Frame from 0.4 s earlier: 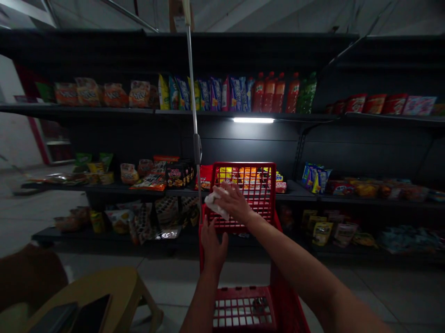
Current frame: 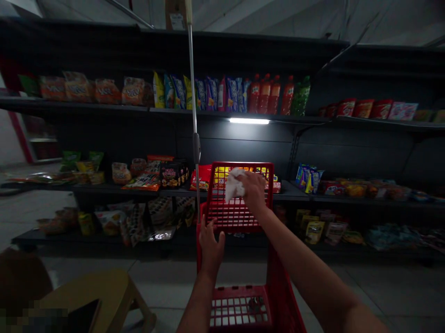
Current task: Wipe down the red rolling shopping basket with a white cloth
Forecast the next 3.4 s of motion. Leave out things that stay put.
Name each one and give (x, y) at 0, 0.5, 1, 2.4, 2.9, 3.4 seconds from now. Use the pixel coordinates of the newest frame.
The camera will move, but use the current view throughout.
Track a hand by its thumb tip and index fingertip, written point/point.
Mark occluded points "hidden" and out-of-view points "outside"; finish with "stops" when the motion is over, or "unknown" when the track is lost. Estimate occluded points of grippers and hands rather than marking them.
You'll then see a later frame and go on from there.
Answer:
white cloth: (234, 186) (243, 173) (213, 190) (269, 216) (267, 234) (277, 231)
red rolling shopping basket with hinged mesh flap: (241, 250) (239, 250) (243, 252) (243, 255) (245, 263) (253, 280)
left hand: (220, 231)/(216, 220) (217, 231)/(208, 217) (215, 232)/(202, 216) (217, 232)/(203, 216) (215, 232)/(203, 219) (206, 249)/(209, 243)
right hand: (240, 186)/(236, 177) (246, 165)/(244, 162) (223, 180)/(215, 177) (269, 216)/(269, 208) (270, 218)/(268, 208) (286, 226)/(281, 212)

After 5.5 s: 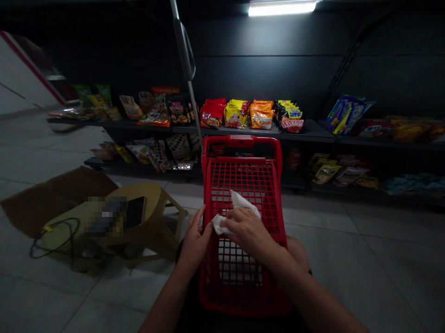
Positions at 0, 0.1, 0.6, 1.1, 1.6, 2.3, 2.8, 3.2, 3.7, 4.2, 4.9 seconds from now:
white cloth: (236, 211) (253, 211) (225, 213) (222, 212) (222, 161) (231, 161) (231, 162) (233, 164) (240, 166) (251, 165) (249, 163)
left hand: (210, 222)/(205, 205) (211, 224)/(205, 207) (213, 237)/(204, 207) (214, 237)/(203, 208) (209, 227)/(208, 208) (210, 228)/(212, 213) (210, 228)/(212, 214) stops
right hand: (227, 235)/(223, 226) (241, 231)/(239, 224) (210, 239)/(207, 229) (216, 238)/(219, 231) (211, 169)/(212, 162) (216, 166)/(218, 164) (221, 162)/(224, 163) (230, 159)/(229, 161) (236, 160)/(236, 162) (253, 154)/(248, 156) (234, 163)/(240, 166)

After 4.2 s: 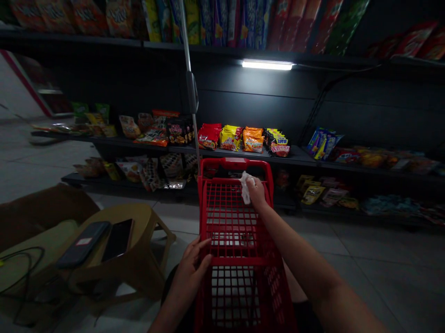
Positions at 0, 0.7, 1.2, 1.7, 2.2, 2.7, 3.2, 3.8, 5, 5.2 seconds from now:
white cloth: (246, 187) (244, 185) (241, 186) (248, 187) (249, 189) (249, 190) (259, 185) (269, 189) (223, 194) (225, 192)
left hand: (208, 253)/(211, 241) (209, 252)/(211, 240) (210, 253)/(212, 241) (209, 252)/(212, 241) (210, 263)/(213, 245) (237, 254)/(247, 239) (243, 261)/(250, 252) (240, 260)/(246, 255) stops
right hand: (248, 176)/(243, 178) (230, 184)/(235, 187) (237, 182)/(240, 186) (250, 178)/(249, 182) (245, 186)/(248, 188) (246, 186)/(249, 188) (251, 184)/(254, 185) (256, 185)/(259, 188) (217, 184)/(217, 190) (215, 189)/(217, 189)

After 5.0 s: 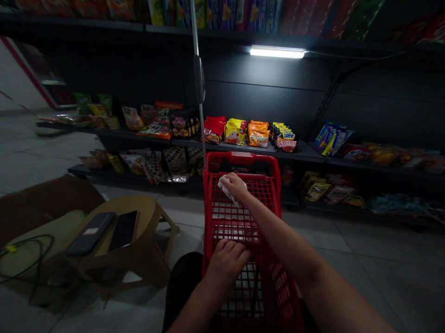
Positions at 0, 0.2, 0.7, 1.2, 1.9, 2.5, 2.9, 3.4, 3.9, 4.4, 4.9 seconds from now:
white cloth: (229, 188) (230, 186) (237, 186) (237, 188) (247, 189) (262, 182) (264, 187) (268, 191) (266, 191) (269, 187) (273, 188)
right hand: (223, 178)/(222, 183) (221, 182)/(223, 183) (235, 175)/(233, 183) (221, 195)/(223, 190) (230, 196)/(231, 191) (250, 180)/(250, 179) (242, 187)/(244, 187) (242, 192)/(245, 194) (254, 192)/(256, 189) (269, 181)/(269, 183) (261, 192)/(263, 193)

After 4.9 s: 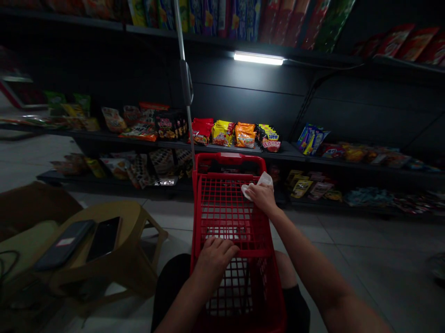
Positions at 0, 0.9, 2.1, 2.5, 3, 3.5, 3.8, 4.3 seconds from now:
white cloth: (259, 186) (233, 193) (242, 197) (247, 195) (248, 200) (269, 189) (259, 200) (258, 196)
right hand: (248, 191)/(250, 192) (211, 186)/(210, 187) (221, 197)/(224, 197) (247, 185)/(245, 185) (228, 200)/(233, 198) (273, 174)/(269, 180) (239, 198)/(243, 199) (257, 188)/(259, 193)

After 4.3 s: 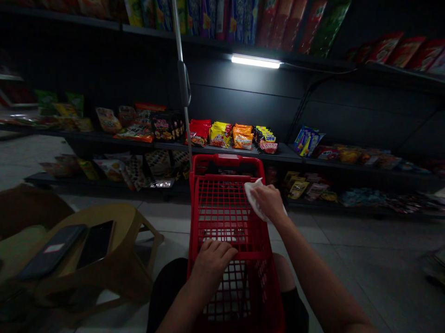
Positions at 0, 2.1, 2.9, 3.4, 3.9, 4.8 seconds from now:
white cloth: (256, 198) (231, 210) (248, 207) (259, 216) (255, 212) (247, 204)
right hand: (255, 190)/(257, 195) (232, 188)/(229, 190) (246, 187)/(243, 193) (242, 209)/(243, 201) unknown

